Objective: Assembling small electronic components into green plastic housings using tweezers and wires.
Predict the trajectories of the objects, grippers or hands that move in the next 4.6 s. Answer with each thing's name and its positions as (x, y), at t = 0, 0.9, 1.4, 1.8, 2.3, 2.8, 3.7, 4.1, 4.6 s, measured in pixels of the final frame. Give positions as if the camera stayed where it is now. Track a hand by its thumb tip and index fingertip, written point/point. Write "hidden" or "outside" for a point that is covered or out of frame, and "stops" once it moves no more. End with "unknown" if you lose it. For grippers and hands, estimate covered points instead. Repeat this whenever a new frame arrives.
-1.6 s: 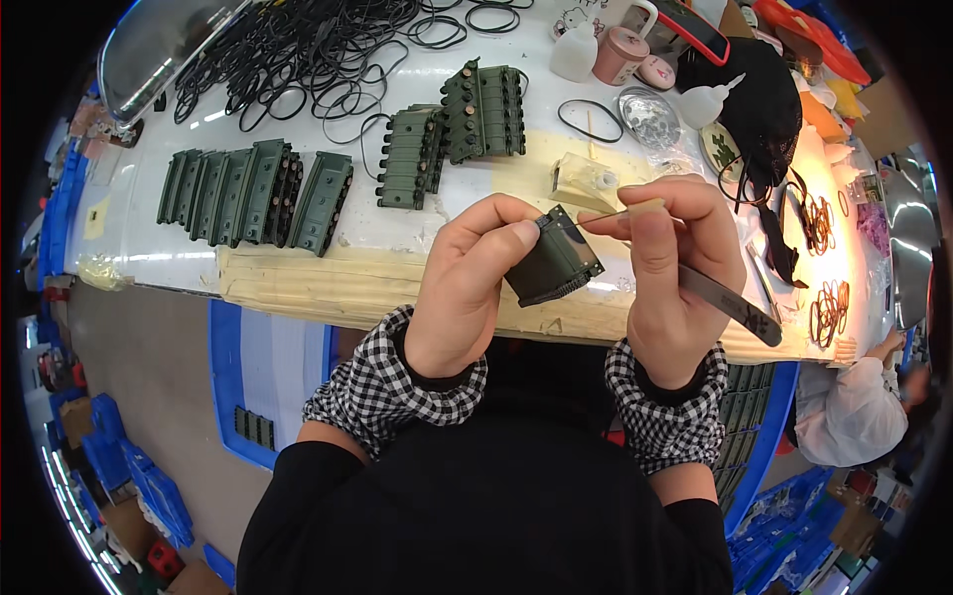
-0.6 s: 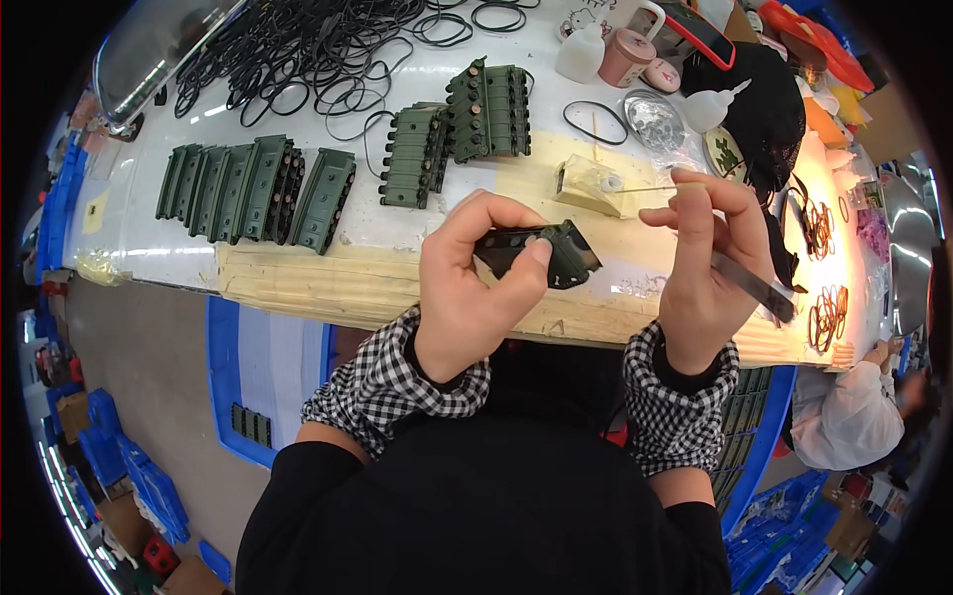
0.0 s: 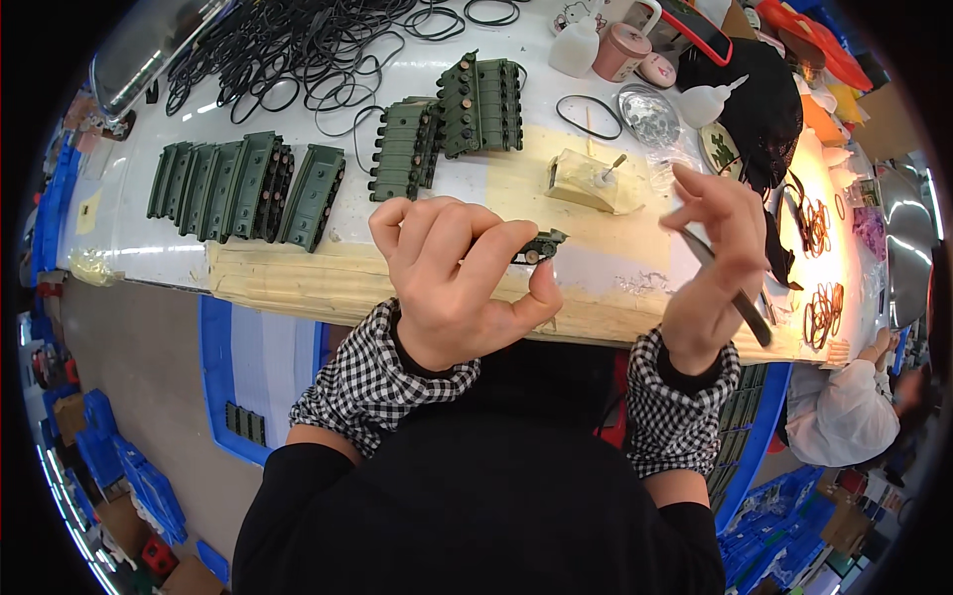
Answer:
green model tank hull with tracks: (533, 247) (547, 254) (547, 259) (540, 272) (540, 273) (535, 271) (545, 272) (548, 275) (551, 284)
metal tweezers: (722, 277) (669, 300) (664, 295) (632, 297) (624, 325) (627, 295) (667, 323) (665, 326) (658, 315)
left hand: (524, 263)/(524, 231) (532, 269)/(535, 240) (531, 275)/(534, 244) (532, 284)/(529, 261) (549, 292)/(528, 264) (531, 286)/(526, 264) (537, 287)/(536, 260) (539, 288)/(541, 259) (539, 298)/(543, 272)
right hand: (756, 249)/(681, 181) (602, 292)/(615, 268) (599, 285)/(606, 266) (579, 289)/(583, 274) (579, 311)/(581, 300) (575, 301)/(581, 286) (605, 312)/(620, 288) (598, 307)/(613, 286) (594, 306)/(601, 289)

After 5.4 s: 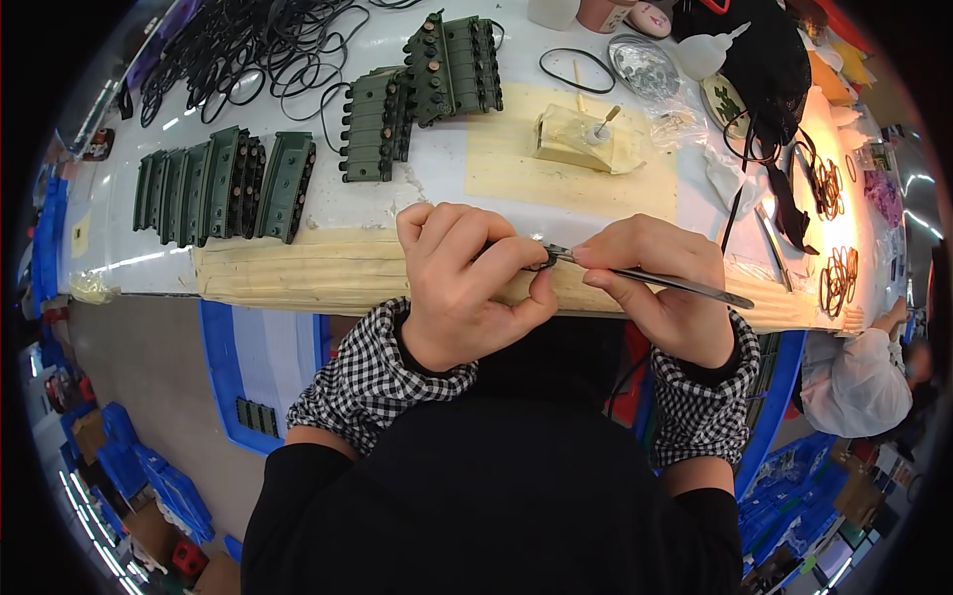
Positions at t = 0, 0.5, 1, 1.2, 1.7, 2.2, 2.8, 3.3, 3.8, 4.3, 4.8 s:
green model tank hull with tracks: (542, 256) (540, 230) (543, 226) (545, 227) (549, 229) (544, 229) (543, 224) (546, 226) (536, 237) (553, 237) (581, 249)
metal tweezers: (649, 277) (721, 209) (668, 159) (705, 212) (668, 228) (696, 176) (686, 272) (674, 276) (668, 295) (646, 244) (666, 248)
thin glue applicator needle: (609, 119) (609, 119) (616, 121) (627, 172) (598, 213) (632, 135) (607, 119) stops
left hand: (528, 271)/(532, 261) (528, 253)/(524, 240) (527, 244)/(526, 233) (532, 251)/(531, 235) (533, 252)/(535, 240) (531, 251)/(529, 239) (524, 247)/(526, 233) (534, 250)/(534, 239) (538, 251)/(518, 241) (545, 237)/(512, 196) (555, 239)/(550, 220)
right hand: (590, 275)/(591, 260) (679, 174)/(670, 160) (629, 127)/(641, 120) (651, 168)/(656, 165) (617, 202)/(616, 198) (653, 132)/(665, 134) (619, 262)/(632, 223) (605, 267)/(609, 236) (592, 278)/(598, 253) (587, 252)/(613, 228) (607, 236)/(626, 227)

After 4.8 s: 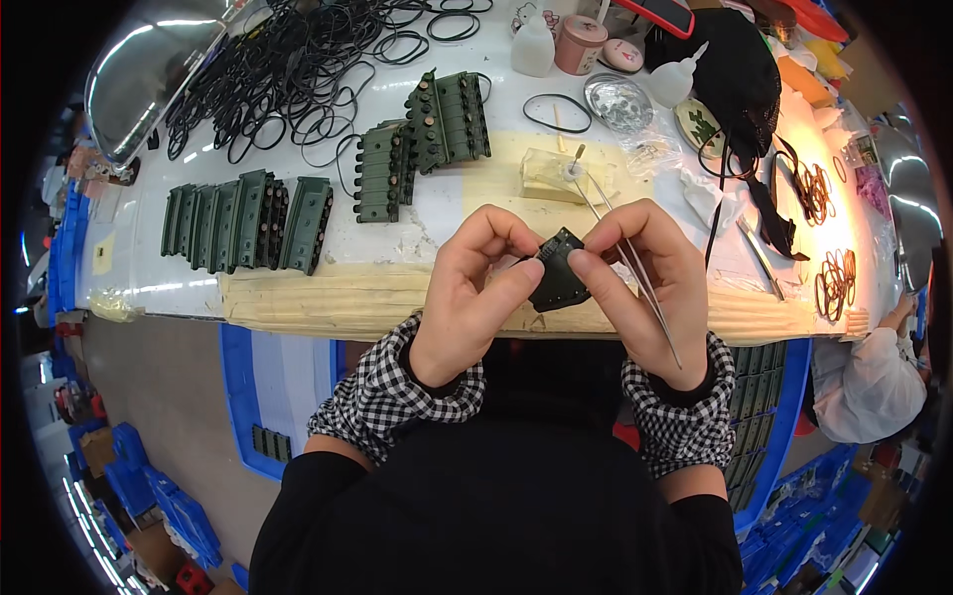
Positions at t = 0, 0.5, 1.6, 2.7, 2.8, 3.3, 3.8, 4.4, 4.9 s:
green model tank hull with tracks: (557, 272) (565, 282) (558, 285) (562, 289) (569, 282) (550, 261) (545, 253) (558, 265) (501, 239)
metal tweezers: (631, 265) (637, 245) (647, 245) (640, 257) (636, 248) (683, 242) (655, 262) (679, 244) (661, 273)
left hand: (534, 265)/(530, 249) (550, 274)/(536, 256) (553, 309)/(551, 264) (557, 310)/(556, 269) (558, 301)/(552, 259) (538, 276)/(527, 238) (534, 274)/(518, 230) (546, 288)/(538, 242) (506, 247)/(507, 211)
right hand: (579, 259)/(594, 249) (587, 251)/(596, 240) (594, 263)/(606, 241) (577, 258)/(596, 244) (590, 234)/(595, 229) (669, 204)/(630, 192) (584, 243)/(612, 240) (614, 241)/(651, 242) (587, 269)/(618, 260)

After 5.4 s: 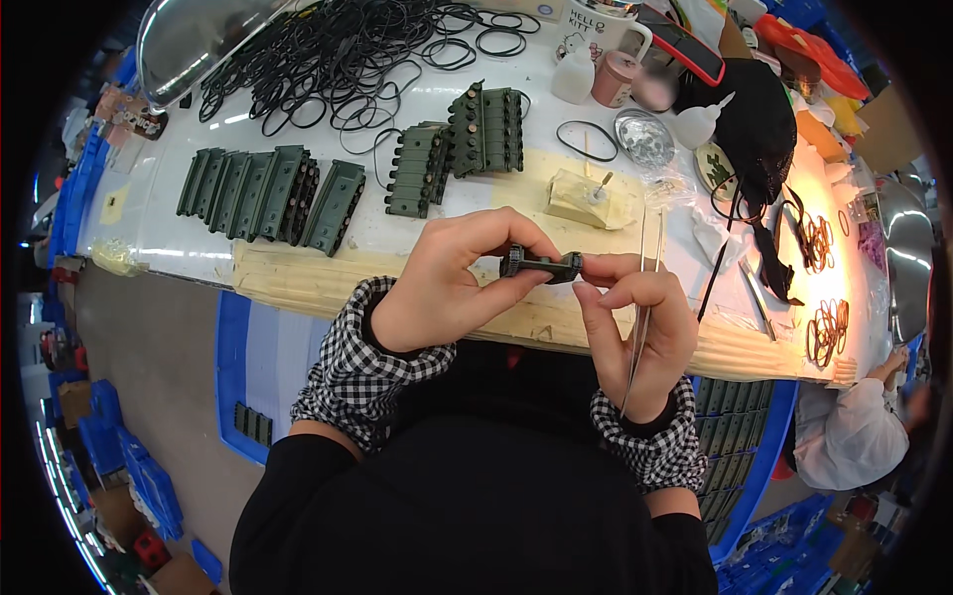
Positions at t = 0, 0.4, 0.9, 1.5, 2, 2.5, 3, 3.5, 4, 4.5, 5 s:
green model tank hull with tracks: (539, 266) (566, 283) (573, 266) (566, 268) (574, 271) (563, 273) (552, 273) (561, 284) (569, 288) (575, 289) (528, 345)
metal tweezers: (643, 309) (633, 311) (634, 300) (621, 312) (632, 302) (639, 274) (641, 278) (635, 281) (645, 281) (650, 282) (659, 313)
left hand: (538, 277)/(547, 255) (555, 301)/(564, 256) (536, 273)/(538, 239) (536, 274)/(532, 237) (538, 280)/(535, 240) (540, 272)/(542, 214) (530, 262)/(537, 208) (533, 276)/(542, 231) (524, 262)/(548, 240) (539, 265)/(549, 211) (485, 261)/(549, 303)
right hand: (579, 290)/(605, 291) (564, 296)/(596, 301) (576, 276)/(603, 288) (566, 287)/(593, 300) (568, 277)/(603, 300) (565, 270)/(604, 261) (571, 277)/(610, 264) (569, 274)/(608, 269) (577, 274)/(617, 271) (586, 271)/(624, 268) (517, 407)/(531, 418)

